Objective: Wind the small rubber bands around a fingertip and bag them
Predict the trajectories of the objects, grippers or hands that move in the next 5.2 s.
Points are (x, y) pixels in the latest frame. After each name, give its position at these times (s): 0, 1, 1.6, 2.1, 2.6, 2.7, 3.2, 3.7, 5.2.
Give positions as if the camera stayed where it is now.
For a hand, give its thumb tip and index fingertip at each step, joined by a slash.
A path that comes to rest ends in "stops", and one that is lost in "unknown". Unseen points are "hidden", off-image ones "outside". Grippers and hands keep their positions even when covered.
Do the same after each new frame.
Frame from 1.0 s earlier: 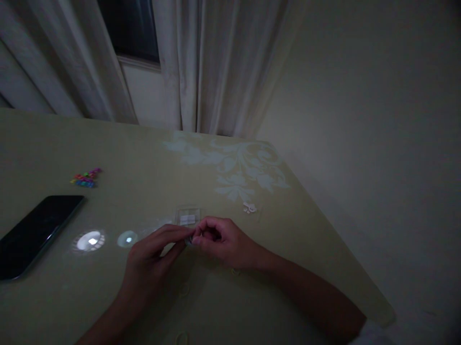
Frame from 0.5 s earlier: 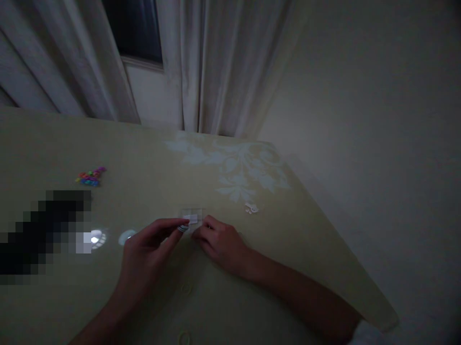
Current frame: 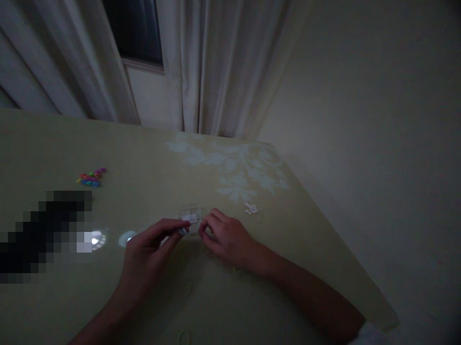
bunch of light blue rubber bands: (184, 231) (188, 235) (193, 241) (191, 240) (194, 242) (194, 242) (195, 243) (206, 255) (200, 248)
left hand: (182, 231)/(187, 225) (185, 235)/(190, 231) (190, 239)/(197, 235) (193, 240)/(196, 235) (192, 240)/(197, 237) (191, 241)/(197, 238) (192, 242)/(200, 238) (201, 255)/(210, 249) (196, 245)/(201, 242)
right hand: (201, 235)/(201, 233) (201, 245)/(202, 239) (198, 242)/(203, 241) (222, 229)/(223, 228) (232, 237)/(230, 238) (233, 237)/(231, 238) (228, 254)/(232, 248) (217, 258)/(216, 252) (240, 272)/(236, 268)

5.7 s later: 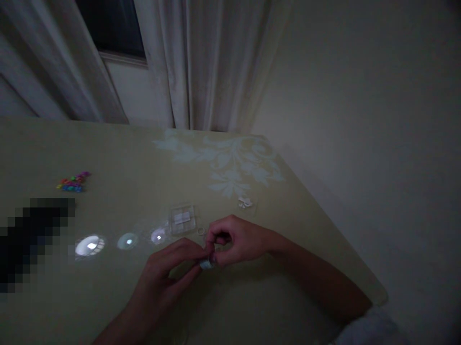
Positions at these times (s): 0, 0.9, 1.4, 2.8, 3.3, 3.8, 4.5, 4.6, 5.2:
bunch of light blue rubber bands: (206, 264) hidden hidden (177, 226) stops
bunch of pink rubber bands: hidden hidden hidden (202, 254) (188, 251) (187, 247) (188, 245) (189, 247) (184, 244)
left hand: (200, 261)/(210, 259) (161, 227)/(183, 223) (158, 228)/(181, 223) (193, 253)/(203, 251) (183, 247)/(191, 246) (183, 247)/(189, 245) (185, 246)/(190, 243) (185, 246)/(191, 243) (183, 244)/(190, 239)
right hand: (213, 264)/(210, 257) (225, 218)/(224, 217) (230, 231)/(226, 233) (205, 255)/(204, 250) unknown

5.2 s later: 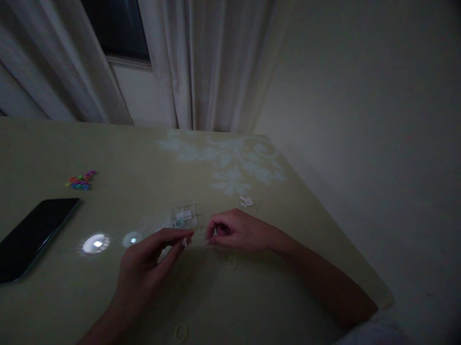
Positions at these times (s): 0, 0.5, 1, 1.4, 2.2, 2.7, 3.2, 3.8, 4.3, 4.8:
bunch of pink rubber bands: (185, 241) (190, 244) (193, 243) (196, 246) (192, 242) (193, 244) (188, 244) (191, 245) (198, 247) (195, 218)
left hand: (184, 242)/(191, 236) (188, 245)/(190, 243) (189, 245)/(198, 237) (188, 247)/(200, 242) (188, 244)/(193, 240) (187, 243)/(195, 241) (187, 243)/(193, 240) (186, 242)/(193, 240) (188, 243)/(198, 240) (178, 221)/(197, 218)
right hand: (209, 248)/(206, 245) (222, 254)/(223, 251) (209, 241)/(210, 239) (199, 245)/(202, 244) (203, 229)/(206, 226) (202, 236)/(206, 235) (214, 219)/(214, 217) (233, 229)/(233, 227) (204, 243)/(203, 240) (231, 232)/(229, 232)

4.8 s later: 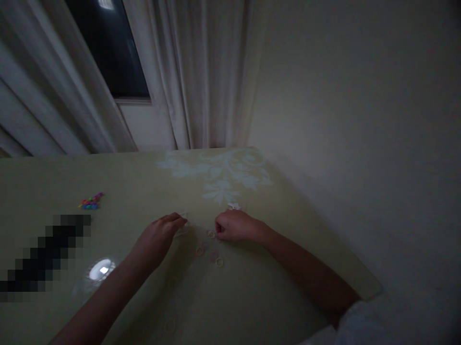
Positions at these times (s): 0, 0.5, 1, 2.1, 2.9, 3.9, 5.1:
left hand: (170, 229)/(189, 226) (196, 237)/(204, 231) (183, 242)/(185, 241) (184, 247)/(189, 245) (182, 244)/(188, 241) (181, 243)/(186, 243) (184, 245)/(190, 241)
right hand: (221, 237)/(220, 237) (203, 237)/(203, 237) (209, 247)/(207, 244) (212, 232)/(212, 231) (214, 252)/(212, 249) (200, 247)/(201, 244) (187, 245)/(192, 245)

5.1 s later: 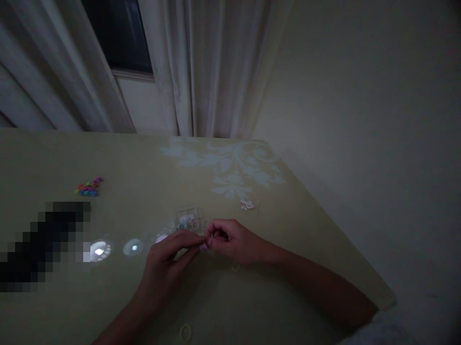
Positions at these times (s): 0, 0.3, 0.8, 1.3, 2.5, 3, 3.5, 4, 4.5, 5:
bunch of purple rubber bands: (204, 247) (190, 222) hidden hidden (181, 212) stops
yellow rubber band: hidden hidden (185, 283) (185, 283) hidden (200, 250) (200, 247) (195, 243) (197, 246) (200, 245)
yellow rubber band: hidden hidden hidden hidden (218, 235) (217, 236) (202, 245) hidden hidden hidden
yellow rubber band: hidden hidden hidden hidden (224, 237) (222, 237) (220, 238) (218, 239) (201, 245) hidden
left hand: (199, 245)/(206, 242) (186, 224)/(190, 224) (177, 209)/(182, 215) (183, 209)/(186, 209) (187, 277)/(191, 281) (193, 247)/(200, 247) (189, 245)/(200, 243) (190, 242)/(198, 239) (191, 245)/(200, 241) (199, 245)/(202, 239)
right hand: (203, 246)/(207, 245) (211, 223)/(212, 224) (205, 221)/(207, 218) (209, 224)/(210, 224) (228, 233)/(229, 231) (223, 241)/(220, 239) (199, 247)/(202, 245) (219, 238)/(218, 238) (197, 245)/(200, 244) (241, 262)/(239, 260)

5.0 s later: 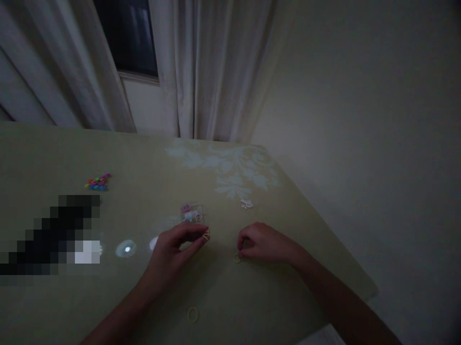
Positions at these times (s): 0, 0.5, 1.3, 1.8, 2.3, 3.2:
yellow rubber band: (192, 314) (192, 314) (193, 315) (198, 270) (202, 232) hidden
yellow rubber band: (206, 237) (211, 242) (193, 226) (189, 227) (196, 237) hidden
yellow rubber band: (237, 258) (215, 240) hidden hidden hidden hidden
left hand: (205, 237)/(207, 232) (206, 238)/(214, 238) (189, 226)/(190, 223) (187, 226)/(192, 223) (193, 234)/(198, 231) (188, 212)/(188, 198)
right hand: (241, 255)/(239, 253) (215, 244)/(217, 242) (191, 314)/(199, 305) (190, 317)/(195, 304) (199, 236)/(202, 236) (241, 213)/(239, 199)

